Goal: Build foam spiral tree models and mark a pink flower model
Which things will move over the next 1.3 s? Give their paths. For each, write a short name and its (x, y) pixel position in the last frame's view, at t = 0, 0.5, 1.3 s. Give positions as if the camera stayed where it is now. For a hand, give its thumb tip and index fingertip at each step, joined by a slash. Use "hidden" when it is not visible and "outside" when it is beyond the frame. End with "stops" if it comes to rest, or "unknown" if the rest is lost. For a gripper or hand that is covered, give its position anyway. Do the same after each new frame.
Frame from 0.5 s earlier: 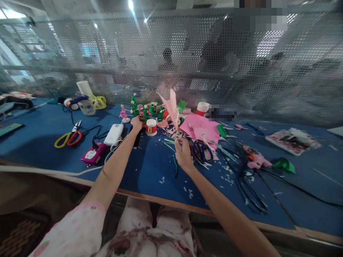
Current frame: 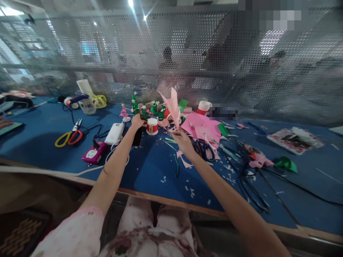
green spiral tree on pink base: (162, 114) (162, 113) (171, 117)
pale pink foam sheet: (172, 106) (173, 100) (174, 99)
left hand: (145, 123)/(145, 120) (144, 117)/(144, 109) (153, 106)/(159, 99)
right hand: (172, 134)/(172, 134) (159, 113)/(161, 113) (168, 117)/(169, 113)

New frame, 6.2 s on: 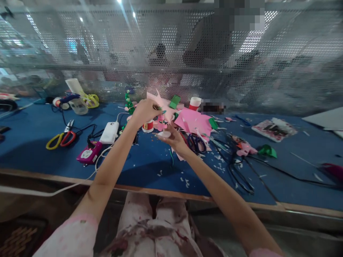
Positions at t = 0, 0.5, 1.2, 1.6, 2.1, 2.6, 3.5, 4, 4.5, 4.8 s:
pink spiral flower model on white base: (165, 129) (172, 125) (168, 130) (166, 129) (163, 129) (161, 129) (167, 127) (170, 124) (175, 122) (172, 113)
left hand: (162, 111)/(159, 114) (169, 124)/(168, 117) (167, 133)/(165, 128) (167, 132)/(168, 129) (170, 135)/(169, 127) (167, 135)/(168, 128) (167, 126)/(165, 122) (173, 131)/(169, 120) (173, 132)/(175, 118) (171, 128)/(170, 115)
right hand: (161, 137)/(164, 128) (166, 132)/(165, 130) (163, 137)/(162, 136) (163, 137)/(162, 135) (161, 139)/(162, 136) (159, 140)/(161, 137) (163, 137)/(164, 134) (165, 134)/(166, 132) (168, 132)/(170, 129) (164, 123)/(168, 117)

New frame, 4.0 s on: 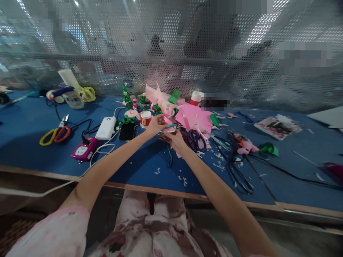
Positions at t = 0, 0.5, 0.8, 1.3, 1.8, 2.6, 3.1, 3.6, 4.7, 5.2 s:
pink spiral flower model on white base: (169, 121) (174, 118) (171, 108) (163, 102) (159, 99) (147, 95) (158, 126) (157, 136) (160, 135) (159, 136)
left hand: (172, 127)/(168, 116) (172, 129)/(174, 114) (170, 125)/(170, 111) (164, 118)/(160, 102) (159, 114)/(156, 99) (146, 109)/(144, 97) (160, 138)/(159, 129) (157, 146)/(158, 135) stops
right hand: (163, 131)/(165, 128) (167, 129)/(169, 126) (162, 119)/(167, 112) (154, 116)/(161, 107) (153, 118)/(161, 112) unknown

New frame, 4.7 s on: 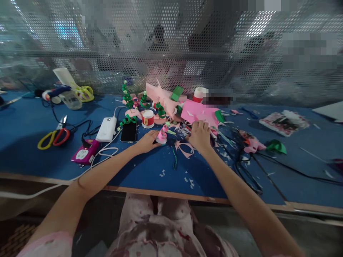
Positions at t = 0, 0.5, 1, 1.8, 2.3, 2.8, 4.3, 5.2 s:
white marker pen: hidden hidden hidden hidden hidden (188, 107) (190, 136) (193, 140)
left hand: (161, 145)/(162, 133) (161, 145)/(162, 134) (162, 146)/(162, 135) (159, 143)/(160, 128) (159, 140)/(159, 126) (163, 140)/(161, 120) (161, 144)/(156, 142) (160, 147)/(157, 146)
right hand: (189, 135)/(193, 126) (187, 122)/(190, 120) (198, 113)/(199, 113) (180, 113)/(185, 113) unknown

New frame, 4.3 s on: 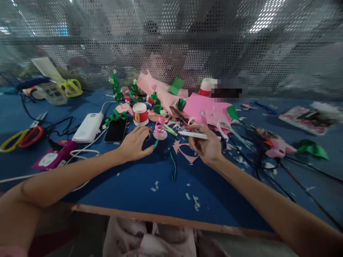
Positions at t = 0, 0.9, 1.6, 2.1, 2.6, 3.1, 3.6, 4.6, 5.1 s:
white marker pen: (192, 134) (196, 140) (186, 137) (185, 138) stops
left hand: (154, 145)/(148, 142) (153, 150)/(150, 148) (152, 147)/(146, 152) stops
right hand: (207, 122)/(189, 133) (192, 128)/(181, 135) (178, 129)/(176, 140) (178, 129)/(178, 139) (176, 132)/(174, 141) stops

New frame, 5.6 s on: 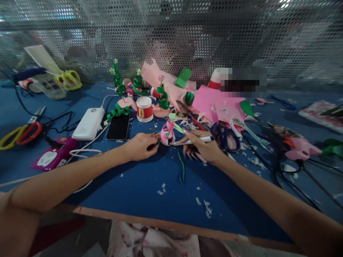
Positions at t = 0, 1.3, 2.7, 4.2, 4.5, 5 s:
white marker pen: (195, 141) (196, 136) (197, 137) (198, 135) (198, 138) (201, 135)
black marker cap: (152, 147) (151, 147) (151, 147) (151, 146) (151, 145) (146, 137)
left hand: (158, 145)/(152, 150) (158, 145)/(152, 150) (158, 145)/(152, 150) (158, 144)/(150, 151) (158, 144)/(150, 151) (153, 138)/(148, 143)
right hand: (184, 131)/(181, 143) (187, 128)/(184, 138) (190, 126)/(185, 137) (192, 125)/(188, 136) (192, 126)/(188, 139) (197, 123)/(188, 131)

